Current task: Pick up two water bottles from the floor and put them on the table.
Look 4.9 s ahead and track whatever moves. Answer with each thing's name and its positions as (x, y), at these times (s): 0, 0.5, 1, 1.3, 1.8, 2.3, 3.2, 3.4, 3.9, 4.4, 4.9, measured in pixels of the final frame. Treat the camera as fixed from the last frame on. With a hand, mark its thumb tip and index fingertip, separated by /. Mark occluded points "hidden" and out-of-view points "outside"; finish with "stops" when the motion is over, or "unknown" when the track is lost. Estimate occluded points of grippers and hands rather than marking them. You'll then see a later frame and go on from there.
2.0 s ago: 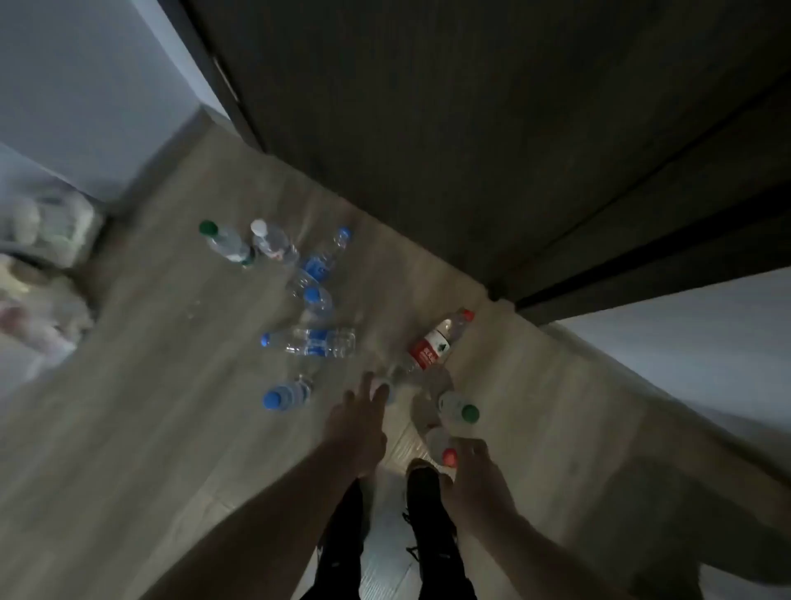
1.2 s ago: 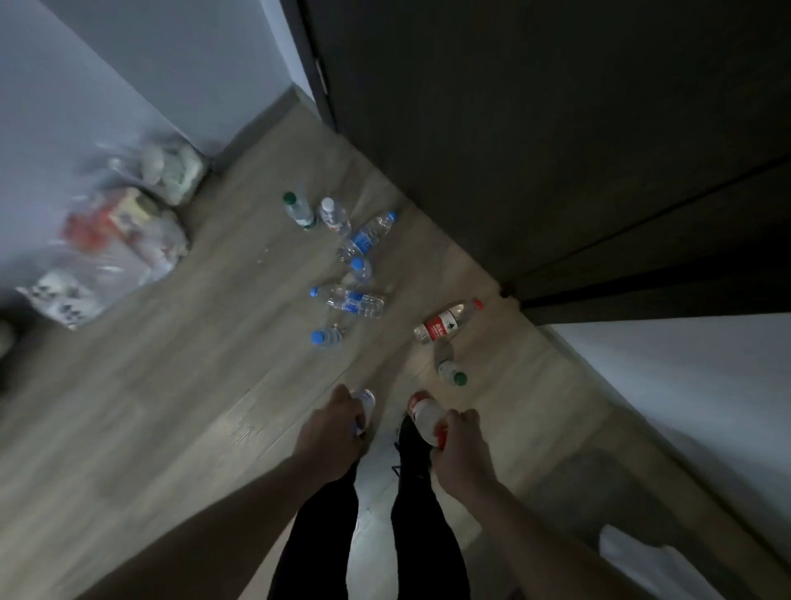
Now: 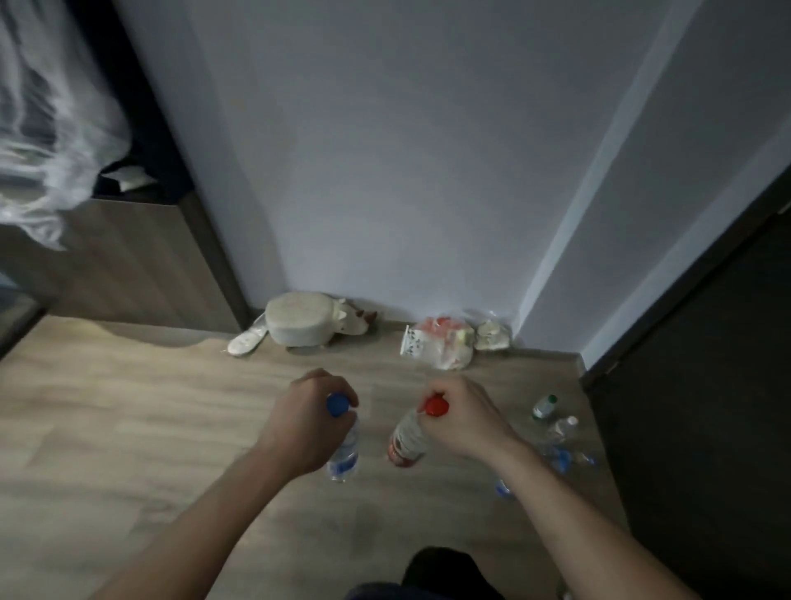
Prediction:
blue-capped water bottle with blue label: (342, 448) (159, 370) outside outside outside outside outside outside outside outside outside
red-capped water bottle with red label: (410, 437) (231, 339) (31, 276) outside outside outside outside outside outside outside outside
left hand: (349, 414)/(356, 406) (128, 318)/(126, 309) outside outside outside outside outside outside outside outside outside
right hand: (421, 419)/(417, 416) (220, 313)/(209, 313) (2, 244)/outside outside outside outside outside outside outside outside outside

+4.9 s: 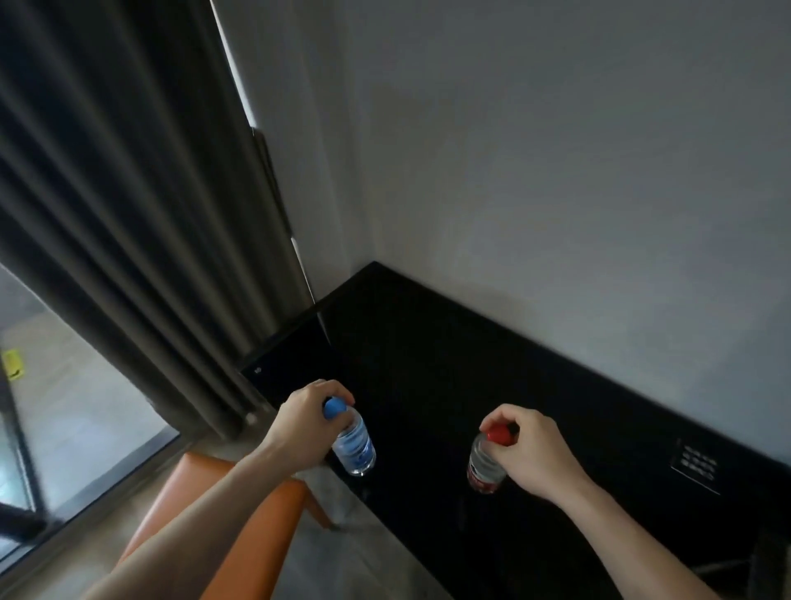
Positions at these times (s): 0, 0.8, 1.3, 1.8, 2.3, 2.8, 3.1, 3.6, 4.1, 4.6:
blue-capped water bottle with blue label: (352, 442) (363, 368) (371, 351) (370, 352) (359, 324) (359, 324) hidden hidden hidden hidden
red-capped water bottle with red label: (488, 461) (415, 357) (384, 335) (382, 336) (385, 338) (385, 338) hidden hidden hidden hidden
left hand: (353, 416)/(353, 409) (338, 300)/(348, 297) (336, 286)/(344, 283) (337, 284)/(350, 280) (353, 305)/(369, 280) outside/(655, 581) outside unknown
right hand: (484, 445)/(480, 434) (402, 323)/(404, 311) (374, 304)/(376, 294) (370, 303)/(378, 293) (402, 341)/(423, 317) outside unknown

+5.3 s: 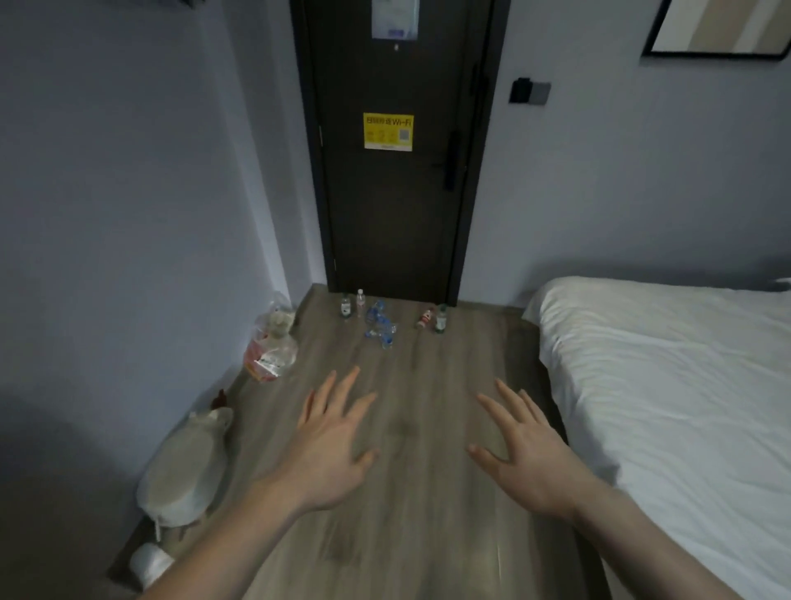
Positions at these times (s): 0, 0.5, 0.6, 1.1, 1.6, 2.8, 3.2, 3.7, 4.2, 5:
blue-capped water bottle with blue label: (386, 335) (386, 335) (386, 335) (386, 335) (386, 335) (386, 335) (386, 335) (388, 335) (402, 313) (413, 230)
green-capped water bottle with green label: (441, 319) (441, 319) (441, 319) (441, 319) (441, 319) (441, 319) (441, 319) (438, 320) (435, 297) (431, 218)
left hand: (379, 444)/(374, 382) (443, 304)/(430, 274) (443, 293)/(429, 266) (414, 246)/(402, 236) (420, 228)/(414, 216) (390, 266)/(384, 266) (394, 305)/(384, 305) (393, 320)/(387, 319) (404, 295)/(397, 295) (417, 207)/(413, 206)
right hand: (468, 444)/(477, 389) (503, 302)/(502, 277) (500, 285)/(497, 263) (474, 242)/(473, 226) (469, 222)/(469, 210) (429, 254)/(427, 254) (434, 294)/(436, 294) (436, 308)/(440, 307) (434, 284)/(435, 284) (432, 202)/(430, 202)

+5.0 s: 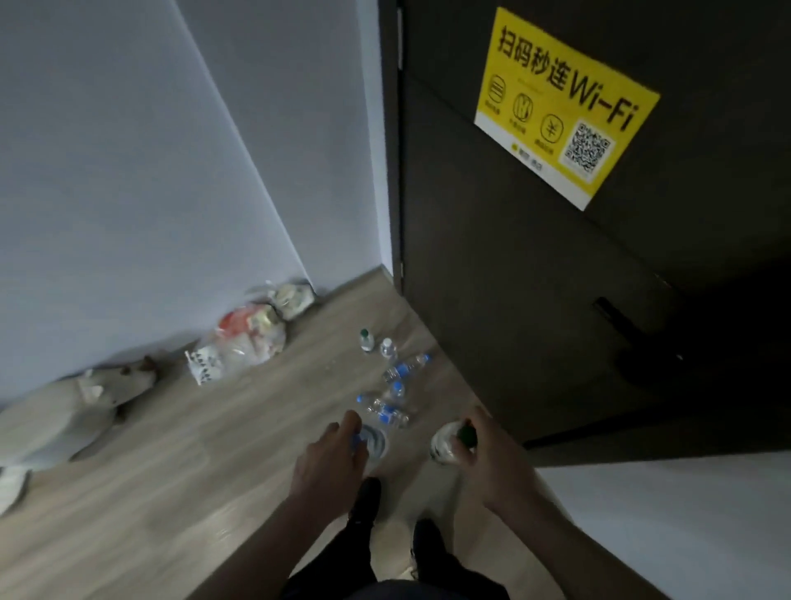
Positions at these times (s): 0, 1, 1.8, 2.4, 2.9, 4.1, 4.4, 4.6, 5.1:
blue-capped water bottle with blue label: (371, 442) outside outside hidden hidden hidden hidden hidden hidden
green-capped water bottle with green label: (450, 443) outside outside hidden hidden hidden hidden hidden hidden
left hand: (366, 443)/(358, 432) outside outside unknown
right hand: (450, 442)/(461, 425) outside outside unknown

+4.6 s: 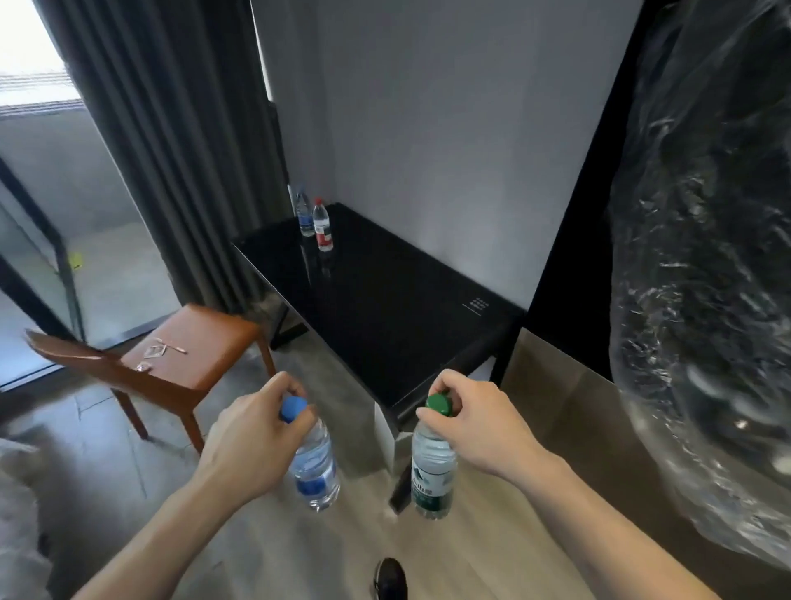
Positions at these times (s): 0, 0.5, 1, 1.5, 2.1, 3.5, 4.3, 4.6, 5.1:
blue-capped water bottle with blue label: (311, 459) (283, 286) (238, 237) (261, 211) (276, 199) (263, 170) hidden hidden hidden
green-capped water bottle with green label: (434, 461) (356, 279) (286, 237) (310, 215) (312, 199) (291, 190) hidden hidden hidden
left hand: (310, 405)/(298, 403) (280, 270)/(271, 268) (251, 234)/(244, 230) (269, 209)/(265, 207) (285, 200)/(281, 199) (297, 185)/(300, 179) (343, 313)/(370, 310) (425, 399)/(468, 401) outside
right hand: (419, 407)/(440, 409) (351, 274)/(364, 273) (303, 243)/(313, 244) (319, 225)/(327, 224) (321, 211)/(328, 211) (308, 211)/(327, 207) (320, 370)/(360, 378) (386, 495)/(451, 529) outside

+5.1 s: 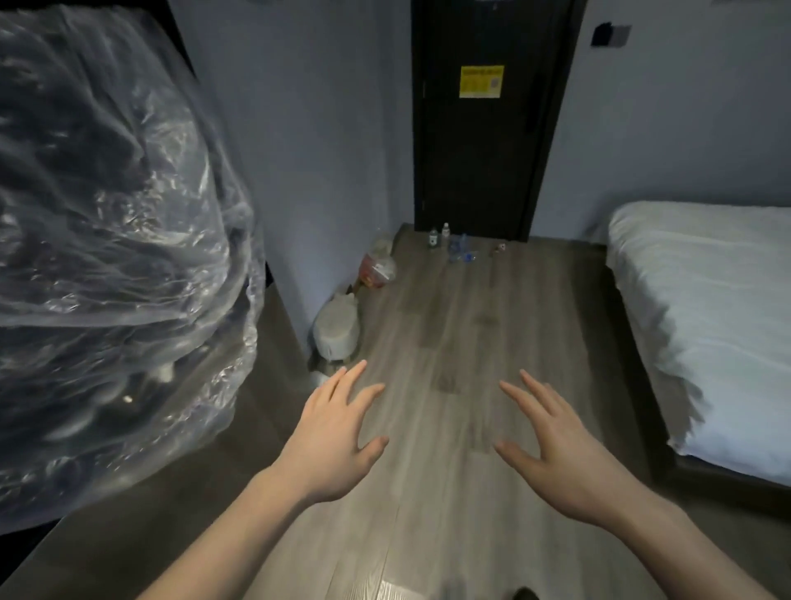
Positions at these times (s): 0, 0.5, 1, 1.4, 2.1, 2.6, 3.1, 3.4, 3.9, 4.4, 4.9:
left hand: (386, 437)/(381, 384) (479, 286)/(467, 256) (484, 214)/(468, 199) (497, 175)/(490, 161) (510, 135)/(495, 139) (497, 134)/(487, 139) (511, 127)/(506, 124) (513, 120)/(504, 122) (489, 144)/(479, 148) (478, 170)/(470, 173) (469, 220)/(461, 221)
right hand: (493, 441)/(499, 379) (561, 284)/(557, 254) (543, 213)/(540, 195) (550, 180)/(553, 166) (546, 145)/(545, 136) (536, 135)/(536, 130) (544, 125)/(544, 121) (539, 124)/(535, 122) (517, 134)/(512, 134) (501, 165)/(499, 169) (490, 222)/(493, 225)

